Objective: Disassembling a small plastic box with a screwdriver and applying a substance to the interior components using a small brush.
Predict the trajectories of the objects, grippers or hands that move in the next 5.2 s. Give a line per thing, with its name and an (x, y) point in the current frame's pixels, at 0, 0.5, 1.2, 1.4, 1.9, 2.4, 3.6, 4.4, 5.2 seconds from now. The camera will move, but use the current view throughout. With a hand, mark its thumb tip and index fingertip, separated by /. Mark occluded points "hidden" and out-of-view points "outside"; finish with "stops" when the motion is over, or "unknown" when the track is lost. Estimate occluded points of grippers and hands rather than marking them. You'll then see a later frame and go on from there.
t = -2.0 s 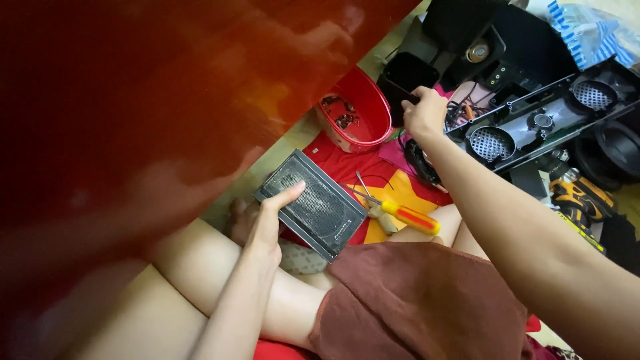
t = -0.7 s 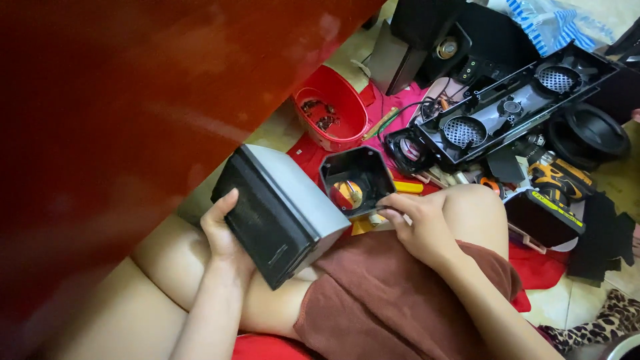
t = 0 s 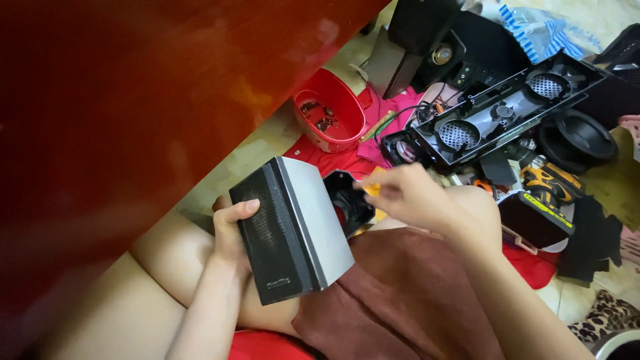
black and silver speaker box: (292, 228) (292, 238) (373, 178) (393, 157) (442, 88) (391, 71) (389, 69) (385, 100) (385, 100)
left hand: (258, 197)/(256, 197) (263, 207)/(275, 200) (385, 219)/(336, 155) (385, 213)/(355, 133) (397, 204)/(359, 144) (347, 194)/(333, 187) (331, 192)/(322, 195) (331, 214)/(317, 219) (355, 271)/(331, 269)
right hand: (372, 204)/(364, 189) (271, 195)/(298, 172) (404, 128)/(386, 125) (418, 141)/(409, 148) (436, 105)/(485, 72) (376, 97)/(413, 51) (378, 74)/(415, 49) (400, 179)/(398, 192) (385, 206)/(389, 224)

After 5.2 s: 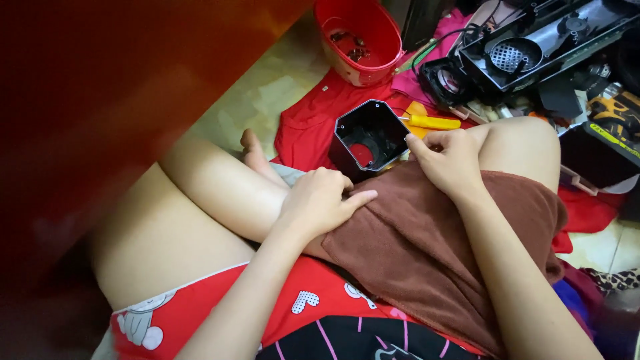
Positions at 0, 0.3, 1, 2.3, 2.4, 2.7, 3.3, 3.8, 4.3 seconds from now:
left hand: (372, 196)/(349, 198) (365, 193)/(345, 200) (360, 193)/(350, 196) (370, 200)/(363, 198) (370, 199)/(364, 199) (365, 185)/(361, 186) (364, 194)/(361, 191) stops
right hand: (411, 137)/(415, 157) (413, 140)/(415, 162) (410, 142)/(412, 161) (370, 197)/(369, 183) (368, 203)/(365, 186) (378, 203)/(371, 190) (380, 193)/(372, 187) (380, 195)/(373, 189) (379, 196)/(374, 192)

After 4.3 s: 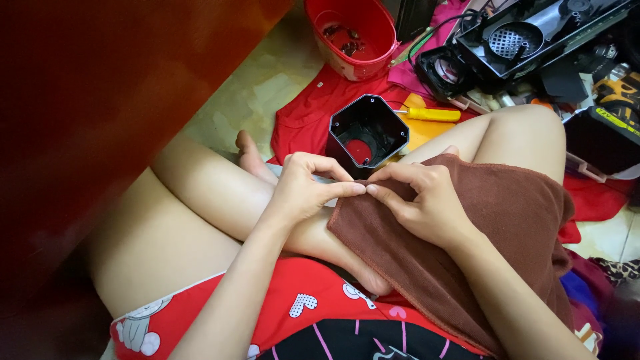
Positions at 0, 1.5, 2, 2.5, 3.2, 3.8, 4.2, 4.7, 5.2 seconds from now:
left hand: (361, 191)/(357, 184) (361, 196)/(361, 181) (359, 195)/(357, 184) (359, 197)/(355, 185) (358, 199)/(351, 187) (358, 198)/(351, 186) (358, 197)/(351, 186) (352, 164)/(350, 164) (364, 154)/(363, 151)
right hand: (373, 188)/(367, 185) (373, 189)/(367, 184) (370, 188)/(363, 185) (371, 185)/(366, 186) (371, 181)/(369, 191) (372, 178)/(372, 193) (370, 176)/(375, 194) (392, 156)/(377, 145) (449, 132)/(437, 151)

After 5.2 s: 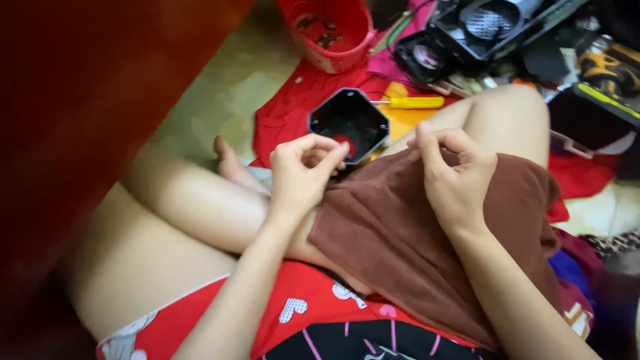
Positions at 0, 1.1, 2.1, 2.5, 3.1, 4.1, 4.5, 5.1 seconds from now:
black octagonal plastic housing: (349, 126) (349, 126) (349, 126) (349, 126) (349, 126) (331, 151) stops
green and white toothbrush: hidden hidden outside outside outside (345, 119) stops
left hand: (343, 152)/(341, 149) (578, 213)/(568, 211) (577, 213)/(566, 215) (575, 209)/(565, 212) (584, 193)/(585, 195) (349, 194)/(301, 125) (346, 189)/(299, 124) (346, 188)/(302, 126)
right hand: (423, 125)/(413, 145) outside outside outside outside (347, 103)/(361, 96) (339, 108)/(340, 110) (336, 112)/(341, 113)

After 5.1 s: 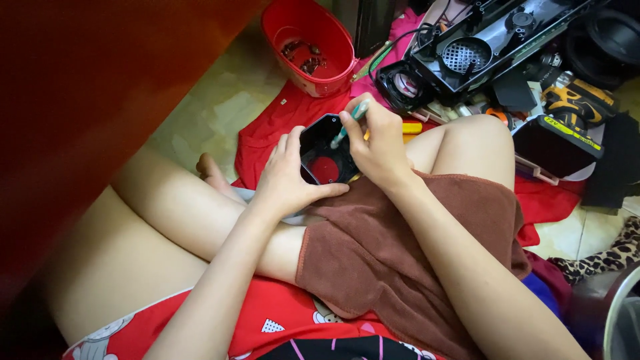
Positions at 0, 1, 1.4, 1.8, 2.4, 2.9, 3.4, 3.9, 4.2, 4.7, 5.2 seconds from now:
green and white toothbrush: (349, 124) (344, 127) (335, 129) (334, 131) (337, 127) (338, 128) (333, 131) (335, 128) (335, 131) (342, 138) (345, 140)
right hand: (341, 114)/(346, 115) (351, 105)/(341, 120) (333, 115)/(336, 120) (334, 118)/(332, 122) (341, 113)/(339, 116) (342, 114)/(341, 118) (340, 114)/(337, 118) (339, 112)/(336, 111) (333, 118)/(337, 119) (341, 107)/(343, 132) (347, 105)/(343, 131)

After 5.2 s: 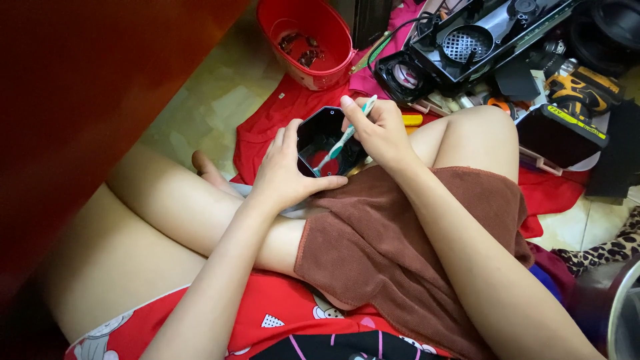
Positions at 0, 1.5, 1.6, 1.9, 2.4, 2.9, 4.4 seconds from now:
right hand: (346, 102)/(342, 127) (343, 102)/(341, 130) (339, 106)/(339, 131) (345, 100)/(343, 128) (342, 104)/(341, 132) (339, 107)/(341, 134) (334, 108)/(339, 133)

